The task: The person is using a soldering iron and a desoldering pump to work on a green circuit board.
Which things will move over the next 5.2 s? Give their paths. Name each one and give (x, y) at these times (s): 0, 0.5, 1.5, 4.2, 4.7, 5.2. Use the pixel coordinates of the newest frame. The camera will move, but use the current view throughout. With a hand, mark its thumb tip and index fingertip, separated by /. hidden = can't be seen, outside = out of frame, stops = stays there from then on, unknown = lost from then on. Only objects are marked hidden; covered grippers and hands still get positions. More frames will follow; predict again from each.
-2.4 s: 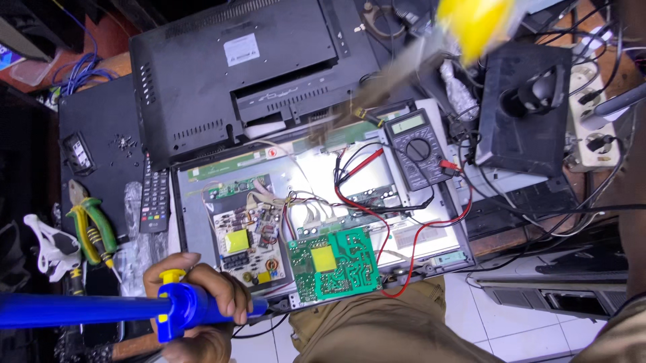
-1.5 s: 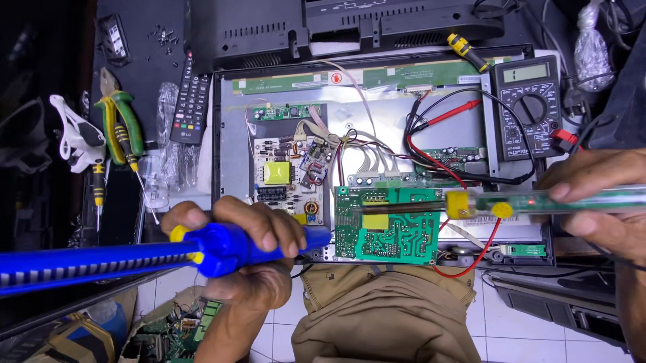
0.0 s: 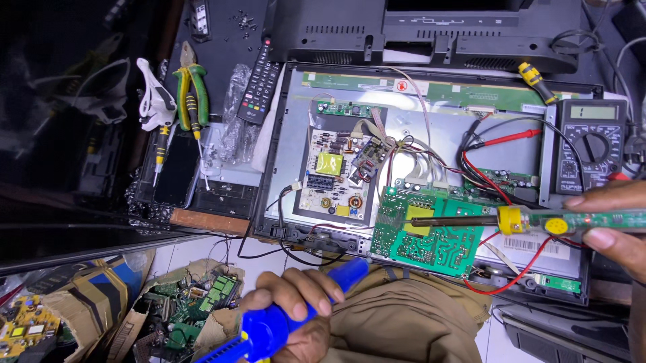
soldering iron with clear handle and yellow collar: (545, 222) (549, 212) (554, 222) outside outside outside
blue and yellow desoldering pump: (268, 328) (280, 287) (276, 277) (348, 101) (386, 112) (426, 257)
green circuit board with yellow transformer: (426, 231) (426, 231) (426, 231) (354, 121) (395, 156) (429, 237)
left hand: outside/(267, 299) (278, 347)/(285, 253) (267, 338)/(292, 246) (309, 138)/(383, 95) (373, 209)/(407, 144) (399, 259)/(398, 248)
right hand: (590, 236)/(572, 203) (565, 218)/(563, 199) (572, 227)/(565, 207) outside outside outside

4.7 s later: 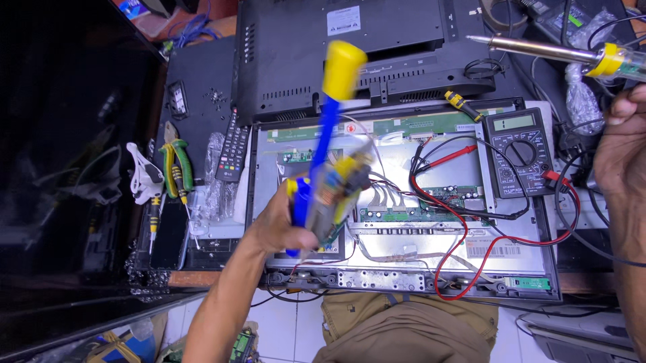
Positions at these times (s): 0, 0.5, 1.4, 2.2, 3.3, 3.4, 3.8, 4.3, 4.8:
soldering iron with clear handle and yellow collar: (604, 61) (591, 108) (506, 210) (483, 215) (482, 217) (482, 216) (480, 219) (482, 219) (483, 214)
blue and yellow desoldering pump: (318, 161) (394, 278) (386, 303) (386, 306) (388, 306) (389, 306) (380, 303) stops
green circuit board with yellow transformer: (339, 194) (395, 256) (386, 260) (387, 257) (390, 257) (391, 256) (388, 261) stops
left hand: (319, 246)/(346, 182) (372, 284)/(366, 275) (372, 281)/(366, 290) (367, 279)/(367, 289) (371, 277)/(368, 288) (369, 276)/(367, 288) (368, 280)/(368, 286) (373, 290)/(373, 281) (376, 289)/(372, 281)
right hand: outside/(645, 99) (638, 152)/(630, 138) (542, 212)/(528, 190) (500, 220)/(490, 206) (494, 229)/(485, 213) (494, 230)/(485, 215) (493, 231)/(483, 220) (503, 235)/(489, 212) (501, 228)/(486, 208)

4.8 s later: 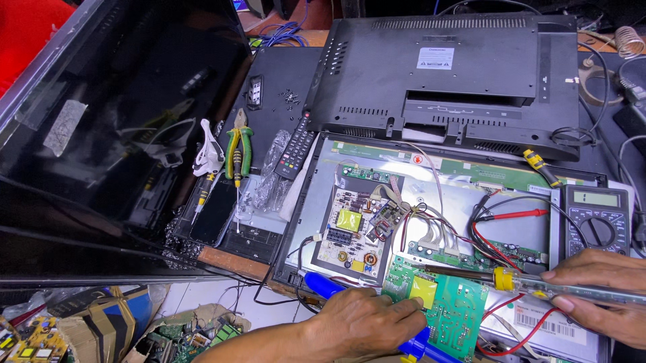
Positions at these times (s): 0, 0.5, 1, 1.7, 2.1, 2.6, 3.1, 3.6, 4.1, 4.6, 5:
soldering iron with clear handle and yellow collar: (540, 285) (541, 280) (542, 274) stops
right hand: (559, 305)/(544, 280) (559, 298)/(545, 271) (558, 289)/(542, 261) (557, 287)/(542, 259) (557, 285)/(541, 258) (557, 285)/(542, 258) (557, 285)/(541, 259) (557, 283)/(541, 258) (556, 283)/(541, 258) (557, 284)/(542, 258) (560, 292)/(546, 271)

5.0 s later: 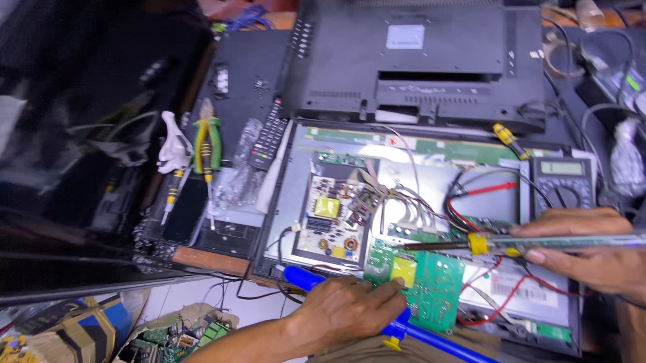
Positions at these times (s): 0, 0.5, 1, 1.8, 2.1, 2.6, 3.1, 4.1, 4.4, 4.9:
soldering iron with clear handle and yellow collar: (515, 243) (520, 246) (521, 245) (518, 247) (517, 255) (520, 261) (515, 253) (522, 261) (545, 280) (545, 289)
blue and yellow desoldering pump: (402, 326) (405, 326) (406, 327) (406, 327) (403, 325) (402, 325) (400, 326) (405, 324) (407, 326) (415, 334)
right hand: (529, 259)/(516, 241) (527, 261)/(519, 242) (525, 260)/(518, 241) (529, 262)/(519, 244) (538, 275)/(526, 251) (535, 282)/(519, 257) (531, 269)/(515, 244) (529, 279)/(512, 259) (528, 296)/(514, 273) (528, 301)/(517, 279)

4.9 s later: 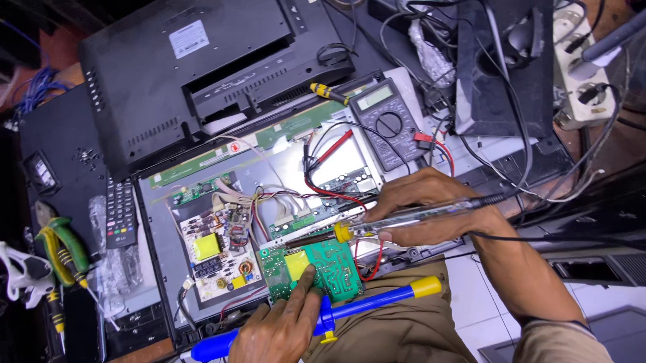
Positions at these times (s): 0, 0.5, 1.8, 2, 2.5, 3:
soldering iron with clear handle and yellow collar: (389, 223) (392, 230) (393, 233) (392, 229) (399, 228) (400, 198)
left hand: (304, 299)/(305, 312) (310, 304)/(308, 309) (297, 307)/(306, 316) (294, 310)/(302, 320) (289, 312)/(301, 321) (297, 313)/(298, 319)
right hand: (381, 242)/(366, 226) (385, 249)/(371, 231) (387, 250)/(377, 233) (391, 243)/(384, 228) (397, 241)/(391, 223) (417, 209)/(404, 190)

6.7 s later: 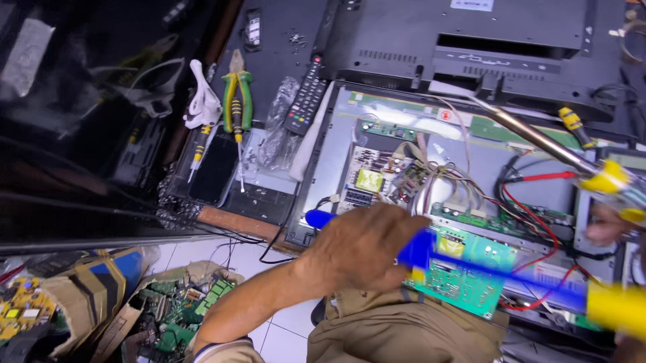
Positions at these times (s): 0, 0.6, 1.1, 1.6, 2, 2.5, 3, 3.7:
soldering iron with clear handle and yellow collar: (601, 176) hidden hidden hidden (556, 28) outside outside outside
blue and yellow desoldering pump: (444, 257) hidden hidden (457, 124) (526, 150) (600, 126) (606, 123) (580, 148)
small yellow and black screwdriver: (199, 153) (199, 153) (200, 129) (201, 127) (209, 144) stops
left hand: (415, 262)/(420, 232) (348, 185)/(333, 144) (201, 152)/(210, 145) (206, 141)/(206, 142) (190, 112)/(189, 110) (241, 69)/(235, 75) (408, 164)/(394, 145) (501, 188)/(515, 184)

